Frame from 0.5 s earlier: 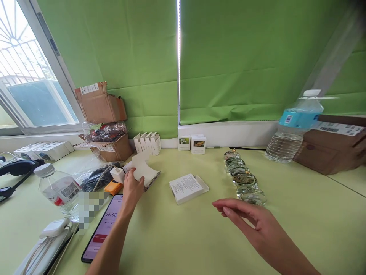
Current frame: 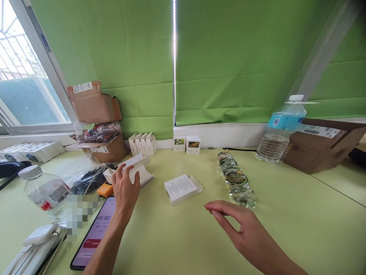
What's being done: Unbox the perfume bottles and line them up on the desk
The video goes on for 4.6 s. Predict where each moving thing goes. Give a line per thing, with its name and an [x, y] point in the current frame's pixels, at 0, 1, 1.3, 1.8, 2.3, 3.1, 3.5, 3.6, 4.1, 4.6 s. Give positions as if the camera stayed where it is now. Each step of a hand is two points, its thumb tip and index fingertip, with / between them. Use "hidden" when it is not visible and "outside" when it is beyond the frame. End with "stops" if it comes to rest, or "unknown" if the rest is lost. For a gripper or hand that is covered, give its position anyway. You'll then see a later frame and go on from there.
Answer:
white perfume box with green picture: [182, 189] [191, 194] [206, 199] [197, 200] [172, 168] [155, 146] stops
white perfume box with orange flower picture: [193, 145] [193, 145] [193, 145] [193, 145] [193, 145] [193, 145] [193, 145] [193, 145] [193, 144] [193, 155]
left hand: [138, 173]/[135, 167] [186, 203]/[184, 187] [201, 222]/[200, 202] [174, 191]/[175, 189] [164, 183]/[164, 184] [166, 180]/[168, 183] stops
right hand: [214, 214]/[206, 211] [202, 214]/[196, 206] [204, 208]/[199, 198] [195, 219]/[200, 193] unknown

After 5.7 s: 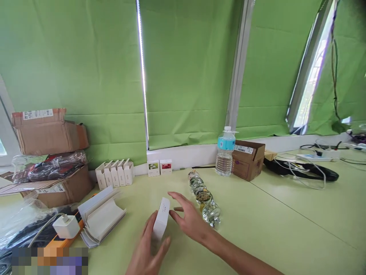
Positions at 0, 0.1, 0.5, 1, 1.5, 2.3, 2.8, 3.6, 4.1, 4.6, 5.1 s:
white perfume box with orange flower picture: [161, 219] [162, 218] [164, 234] [168, 238] [172, 245] [167, 238] [164, 240] [166, 248] [164, 245] [169, 244] [173, 243]
glass perfume bottle with gold cap: hidden hidden hidden hidden hidden hidden hidden [165, 241] [165, 240] [169, 236] [181, 233]
left hand: [163, 236]/[158, 213] [164, 232]/[161, 214] [170, 242]/[162, 222] [173, 254]/[161, 219] [178, 260]/[165, 224] [174, 255]/[153, 219] [173, 256]/[156, 225] [167, 253]/[163, 241] [163, 249]/[151, 244] [156, 257]/[151, 243] [172, 256]/[166, 230]
right hand: [172, 212]/[166, 197] [171, 209]/[165, 201] [170, 222]/[162, 221] [178, 237]/[168, 236] [185, 246]/[189, 238] [172, 233]/[164, 231] [173, 238]/[166, 237] [182, 236]/[183, 237] [178, 257]/[173, 258] [174, 224]/[180, 244] [189, 232]/[198, 244]

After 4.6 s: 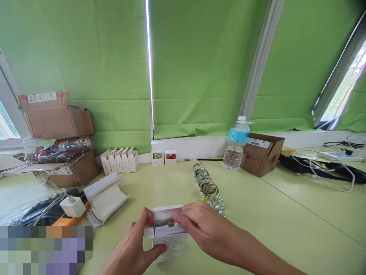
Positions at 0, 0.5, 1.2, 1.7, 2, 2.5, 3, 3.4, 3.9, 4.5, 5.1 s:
white perfume box with orange flower picture: [170, 235] [175, 233] [165, 219] [168, 220] [168, 219] [162, 213] [162, 219] [163, 219] [165, 218] [166, 213] [160, 209]
glass perfume bottle with gold cap: [170, 225] [183, 224] hidden hidden hidden [180, 209] [176, 217] [176, 215] [179, 212] [181, 206] [190, 195]
left hand: [157, 244]/[152, 230] [172, 244]/[167, 219] [149, 230]/[154, 213] [150, 234]/[155, 215] [152, 234]/[157, 212] [146, 225]/[152, 207] [159, 228]/[168, 207] [160, 226]/[167, 206] [162, 226]/[166, 206] [154, 224]/[162, 204] [149, 217]/[152, 200]
right hand: [177, 216]/[182, 236] [192, 225]/[201, 238] [177, 222]/[167, 220] [175, 228]/[168, 223] [174, 224]/[169, 226] [177, 213]/[176, 218] [173, 221]/[176, 225] [175, 218]/[177, 224] [180, 215]/[187, 223] [184, 211]/[185, 219] [202, 192]/[204, 200]

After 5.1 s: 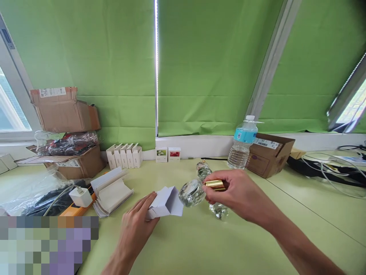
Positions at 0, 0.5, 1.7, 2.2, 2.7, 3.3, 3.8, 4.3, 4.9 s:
white perfume box with orange flower picture: [164, 204] [148, 196] [152, 199] stops
glass perfume bottle with gold cap: [195, 192] [198, 207] [228, 216] [229, 216] [234, 216] [230, 221] [230, 222] [228, 219] [228, 219]
left hand: [153, 211]/[156, 195] [151, 199]/[138, 186] [151, 202]/[141, 195] [151, 202]/[142, 194] [151, 202]/[142, 194] [151, 202]/[141, 197] [152, 203]/[142, 196] stops
right hand: [207, 189]/[209, 197] [208, 203]/[218, 208] [236, 215]/[241, 211] [237, 208]/[247, 214] [244, 214]/[245, 212] [238, 243]/[231, 243] [235, 238]/[233, 242] [236, 212]/[235, 210] [236, 206]/[233, 206]

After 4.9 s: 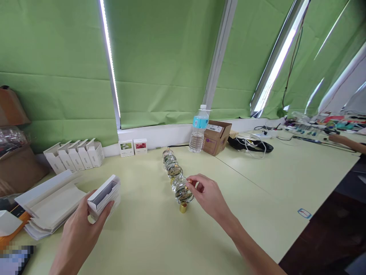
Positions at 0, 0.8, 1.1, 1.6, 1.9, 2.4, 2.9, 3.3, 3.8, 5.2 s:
white perfume box with orange flower picture: [105, 199] [105, 198] [104, 199] [111, 199] [120, 201] [118, 201] [123, 201] [141, 210] stops
white cardboard insert: [104, 194] [104, 194] [104, 194] [111, 191] [121, 194] [117, 195] [129, 160] [120, 187] [122, 195] [139, 187]
left hand: [110, 202]/[100, 194] [110, 202]/[99, 195] [110, 203]/[99, 194] [117, 205]/[113, 195] [122, 212]/[122, 201] [117, 213]/[117, 202] [132, 221]/[116, 192] [96, 204]/[108, 188] [99, 199]/[112, 189] [129, 217]/[125, 194]
right hand: [189, 183]/[188, 183] [195, 210]/[192, 216] [193, 208]/[190, 213] [185, 207]/[181, 203] [151, 219]/[143, 202] [117, 198]/[120, 210] [143, 153]/[144, 149] [136, 169]/[132, 170] [140, 174]/[130, 174] [141, 161]/[138, 149]

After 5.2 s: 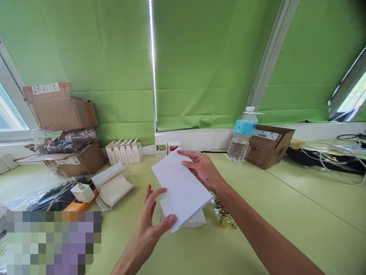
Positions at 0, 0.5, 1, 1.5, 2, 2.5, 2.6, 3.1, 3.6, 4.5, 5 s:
white perfume box with orange flower picture: [193, 220] [193, 220] [193, 220] [193, 220] [193, 220] [193, 220] [193, 220] [193, 220] [193, 220] [171, 211] [153, 192]
white cardboard insert: [180, 189] [157, 181] [117, 178] [114, 179] [117, 181] [114, 183] stops
left hand: [173, 215]/[167, 193] [156, 204]/[153, 187] [120, 193]/[115, 183] [115, 194]/[108, 182] [118, 191]/[109, 182] [118, 191]/[106, 186] [115, 190]/[105, 187] [118, 191]/[114, 189] [119, 196]/[118, 201] [165, 228]/[158, 192] [156, 203]/[146, 192]
right hand: [182, 164]/[178, 152] [177, 167]/[173, 159] [181, 162]/[178, 160] [183, 161]/[179, 160] [183, 163]/[179, 162] [182, 164]/[177, 165] [182, 165]/[177, 165] [181, 167]/[177, 168] [179, 170]/[175, 172] [183, 229]/[167, 200] [166, 190]/[169, 189]

